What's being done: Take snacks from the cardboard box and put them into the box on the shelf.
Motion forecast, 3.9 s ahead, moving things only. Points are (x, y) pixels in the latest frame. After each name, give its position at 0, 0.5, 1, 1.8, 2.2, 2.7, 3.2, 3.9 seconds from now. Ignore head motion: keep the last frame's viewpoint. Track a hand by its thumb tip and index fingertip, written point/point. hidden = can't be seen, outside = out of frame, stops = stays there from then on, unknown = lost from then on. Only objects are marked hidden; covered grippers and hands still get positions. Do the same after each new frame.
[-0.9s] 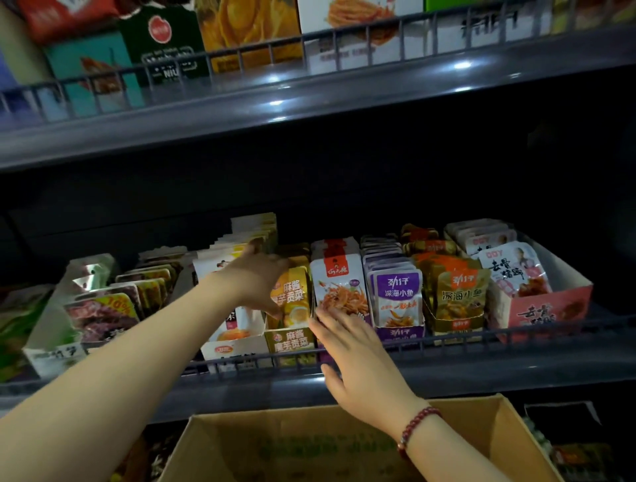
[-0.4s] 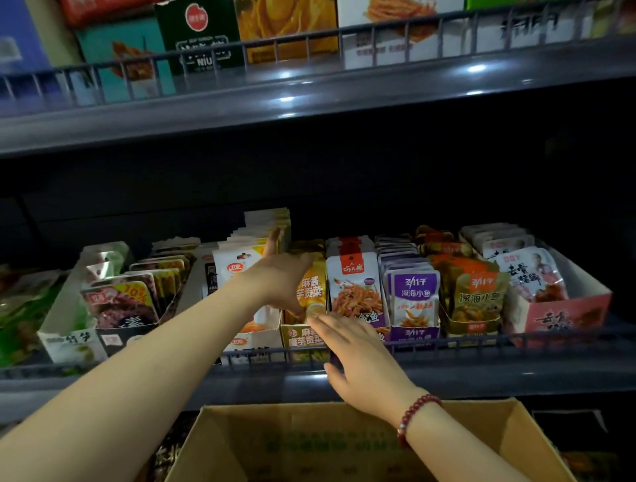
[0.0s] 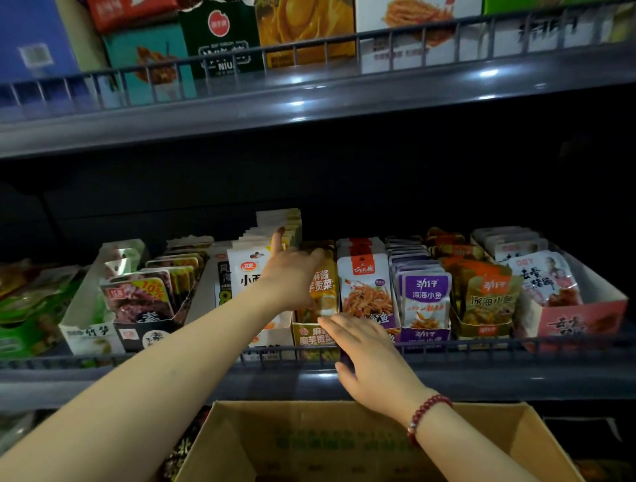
bunch of dark red and yellow snack packets: (139, 298) (139, 298) (139, 298) (139, 298) (146, 294) (146, 294) (152, 290) (137, 296)
left hand: (320, 300)/(320, 257) (324, 285)/(327, 226) (264, 299)/(266, 227) (173, 309)/(177, 248) (161, 313)/(175, 257) (165, 309)/(171, 257) (168, 306)/(171, 265) (104, 287)/(114, 293)
right hand: (330, 353)/(314, 307) (329, 343)/(314, 297) (270, 352)/(257, 306) (239, 349)/(224, 307) (213, 357)/(198, 314) (177, 355)/(154, 309) (176, 356)/(152, 310) (172, 359)/(149, 311)

